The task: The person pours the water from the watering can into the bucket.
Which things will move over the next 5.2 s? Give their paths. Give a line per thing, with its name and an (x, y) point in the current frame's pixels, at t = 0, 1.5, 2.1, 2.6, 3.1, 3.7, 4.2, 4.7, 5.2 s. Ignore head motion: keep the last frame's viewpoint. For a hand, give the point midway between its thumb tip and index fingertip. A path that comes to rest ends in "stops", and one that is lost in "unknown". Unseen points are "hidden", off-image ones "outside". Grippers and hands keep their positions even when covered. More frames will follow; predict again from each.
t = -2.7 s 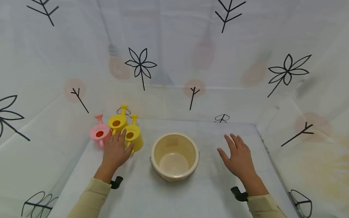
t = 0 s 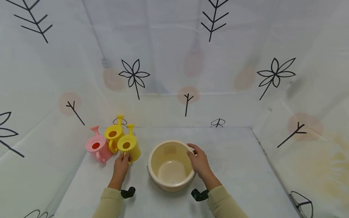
yellow watering can: (129, 148) (126, 150) (128, 150) (128, 152) (130, 152) (134, 155) (138, 157) (140, 156) (143, 156)
left hand: (132, 155) (121, 160) (119, 157) (117, 159) (118, 156) (124, 156) (130, 154) (135, 152) (139, 150)

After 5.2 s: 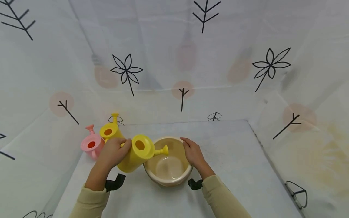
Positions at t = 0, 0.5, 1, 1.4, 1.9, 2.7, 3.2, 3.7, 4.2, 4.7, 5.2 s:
left hand: (133, 147) (135, 146) (135, 145) (135, 145) (136, 145) (137, 144) (137, 144) (138, 144) stops

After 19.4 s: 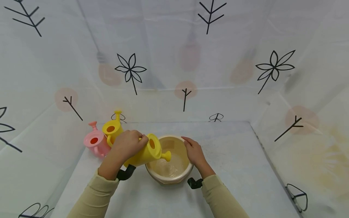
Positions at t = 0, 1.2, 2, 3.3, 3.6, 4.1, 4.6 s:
yellow watering can: (144, 151) (136, 153) (131, 155) (132, 143) (133, 138) (137, 136) (136, 136)
left hand: (148, 142) (132, 146) (121, 149) (125, 144) (130, 140) (137, 141) (136, 141)

